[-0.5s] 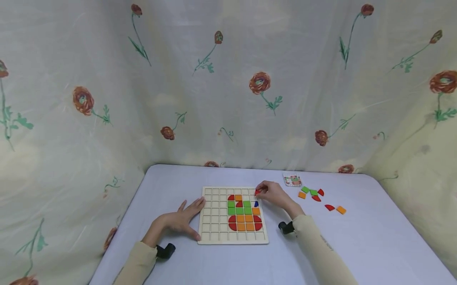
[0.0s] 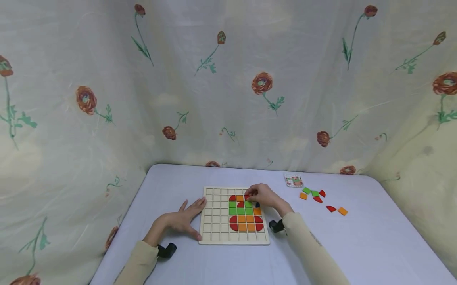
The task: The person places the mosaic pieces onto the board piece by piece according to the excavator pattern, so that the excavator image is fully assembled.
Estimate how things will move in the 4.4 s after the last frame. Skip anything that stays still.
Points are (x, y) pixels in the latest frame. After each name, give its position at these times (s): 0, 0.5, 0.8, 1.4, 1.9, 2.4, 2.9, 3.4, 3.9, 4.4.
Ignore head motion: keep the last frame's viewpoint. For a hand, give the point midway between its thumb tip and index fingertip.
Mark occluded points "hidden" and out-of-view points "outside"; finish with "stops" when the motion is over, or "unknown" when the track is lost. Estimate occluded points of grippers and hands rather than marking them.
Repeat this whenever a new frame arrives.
right hand: (249, 194) (249, 195) (246, 193) (244, 194) (252, 191) (303, 194) (316, 193) (313, 191) (306, 193) (295, 194)

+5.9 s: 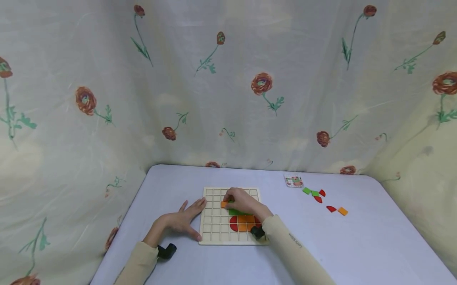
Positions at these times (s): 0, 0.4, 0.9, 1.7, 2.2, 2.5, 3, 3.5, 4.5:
green square tile: (306, 191) (306, 191) (306, 191) (306, 192) (277, 194) (244, 201) (217, 204) stops
right hand: (229, 200) (231, 198) (284, 184) (305, 189) (277, 192) (247, 198) (221, 201) (221, 200) (318, 197)

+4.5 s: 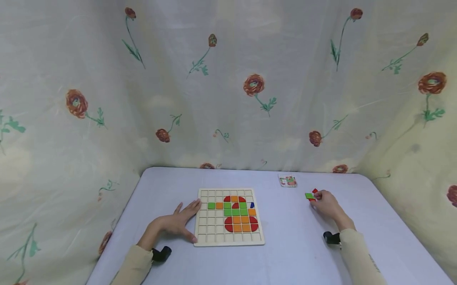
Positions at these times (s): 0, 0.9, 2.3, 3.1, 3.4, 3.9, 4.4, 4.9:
red quarter-circle tile: (313, 201) (311, 203) (206, 205) stops
green square tile: (309, 196) (309, 196) (309, 196) (309, 196) (309, 196) (307, 194) (305, 198) (243, 205)
right hand: (311, 196) (312, 200) (212, 201) (212, 199) (238, 192) (301, 190) (302, 195) (244, 202)

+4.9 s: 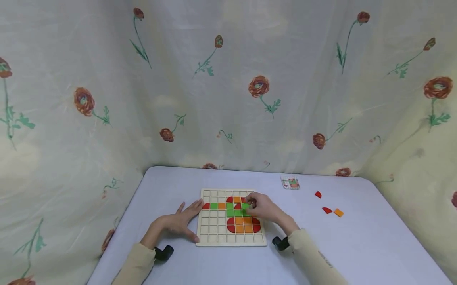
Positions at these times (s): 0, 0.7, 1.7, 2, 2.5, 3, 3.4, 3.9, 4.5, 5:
green square tile: (246, 206) (205, 212) stops
orange square tile: (338, 212) (338, 212) (338, 212) (340, 211) (336, 209) (270, 209) (218, 216) (204, 220) stops
right hand: (247, 203) (212, 207) (294, 198) (331, 204) (329, 205) (269, 204) (221, 214) (209, 215) (209, 216) (261, 197)

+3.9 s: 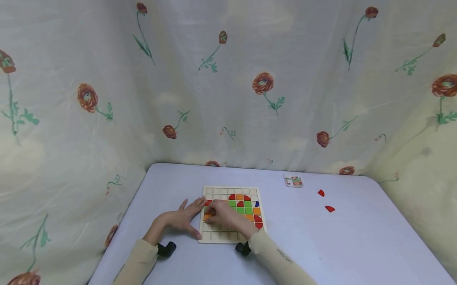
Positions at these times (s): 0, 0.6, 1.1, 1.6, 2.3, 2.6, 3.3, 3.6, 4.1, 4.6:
red quarter-circle tile: (330, 209) (330, 209) (330, 209) (330, 209) (331, 208) (325, 208) (226, 223) (207, 227) stops
right hand: (211, 213) (212, 213) (264, 195) (321, 202) (328, 206) (322, 206) (228, 220) (211, 222) stops

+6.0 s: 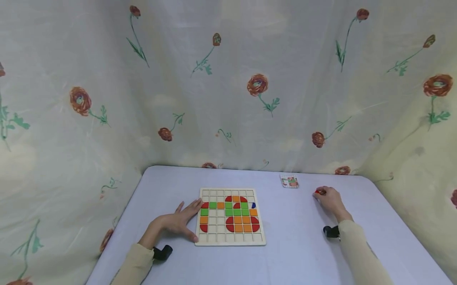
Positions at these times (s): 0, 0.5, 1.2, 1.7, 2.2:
red quarter-circle tile: (320, 192) (315, 196) (300, 197) (241, 217) (212, 225)
right hand: (315, 190) (315, 190) (299, 195) (245, 212) (217, 220)

